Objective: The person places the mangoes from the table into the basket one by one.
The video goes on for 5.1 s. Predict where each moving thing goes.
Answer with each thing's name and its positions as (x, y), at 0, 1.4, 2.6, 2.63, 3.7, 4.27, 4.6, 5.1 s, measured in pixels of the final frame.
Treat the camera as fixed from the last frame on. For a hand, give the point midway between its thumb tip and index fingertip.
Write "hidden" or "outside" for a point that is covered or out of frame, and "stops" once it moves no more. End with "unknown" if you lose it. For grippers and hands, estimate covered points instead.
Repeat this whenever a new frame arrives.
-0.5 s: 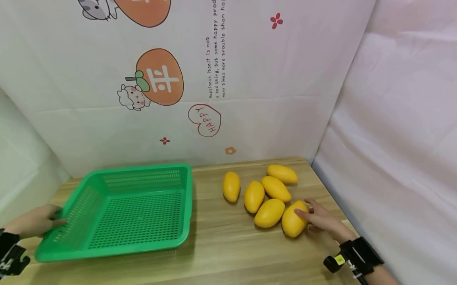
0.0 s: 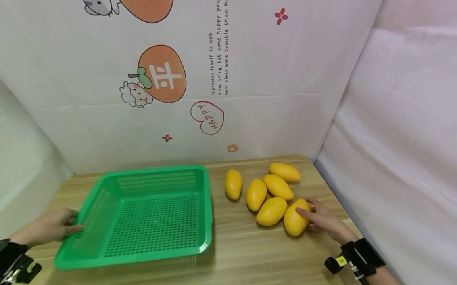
green plastic basket: (143, 217) (165, 235) (169, 235) (169, 235) (171, 234) stops
yellow mango: (296, 217) (295, 219) (292, 223) (291, 223) (270, 222) (269, 222) (265, 219) (236, 215)
left hand: (90, 224) (97, 242) (99, 239) (99, 239) (101, 239) (105, 236) (106, 236) (109, 237)
right hand: (306, 204) (304, 207) (297, 212) (297, 212) (274, 209) (272, 208) (268, 206) (236, 207)

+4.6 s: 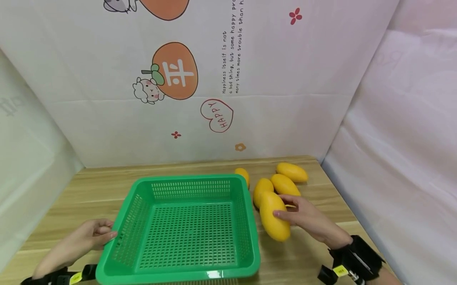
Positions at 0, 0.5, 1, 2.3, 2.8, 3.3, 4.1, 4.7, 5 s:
yellow mango: (275, 217) (247, 213) (230, 220) (218, 244) stops
right hand: (278, 204) (247, 204) (227, 215) (214, 244) (212, 248) (211, 243) (211, 228) (228, 207) (238, 199)

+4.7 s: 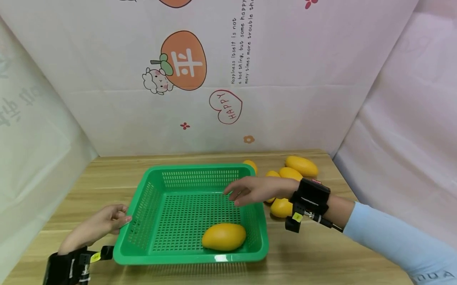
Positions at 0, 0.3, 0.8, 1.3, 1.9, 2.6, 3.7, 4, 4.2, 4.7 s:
right hand: (234, 200) (244, 192) (262, 183) (281, 185) (287, 195) (283, 202) (285, 206) (286, 206) (286, 203) (283, 199)

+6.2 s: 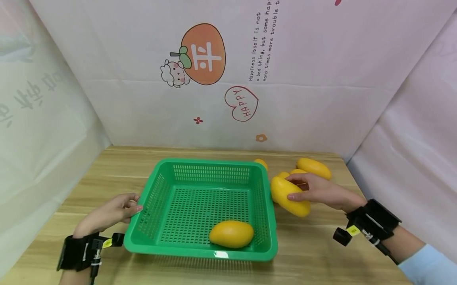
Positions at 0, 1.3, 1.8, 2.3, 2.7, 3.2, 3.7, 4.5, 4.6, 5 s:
yellow mango: (290, 196) (265, 193) (250, 192) (240, 193) (235, 201) (232, 206) (230, 209) (234, 211) stops
right hand: (289, 192) (264, 188) (248, 189) (236, 192) (231, 199) (226, 202) (225, 205) stops

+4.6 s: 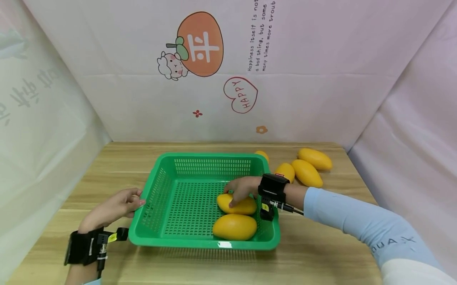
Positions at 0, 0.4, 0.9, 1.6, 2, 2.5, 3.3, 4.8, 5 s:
yellow mango: (285, 173) (285, 173) (285, 173) (285, 173) (285, 173) (285, 173) (285, 173) (283, 183) (282, 182)
right hand: (229, 200) (228, 199) (228, 195) (244, 176) (255, 170) (272, 166) (284, 168) (287, 187) (285, 187)

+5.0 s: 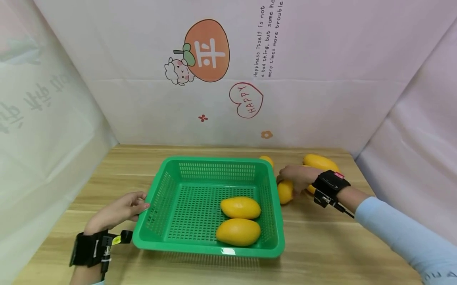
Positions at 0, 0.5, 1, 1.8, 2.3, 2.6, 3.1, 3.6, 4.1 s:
yellow mango: (286, 189) (290, 188) (296, 185) (299, 182) (293, 177) (287, 176) (271, 173) (256, 170) (248, 171)
right hand: (290, 193) (291, 192) (295, 187) (297, 180) (293, 177) (287, 177) (269, 172) (254, 170) (245, 172)

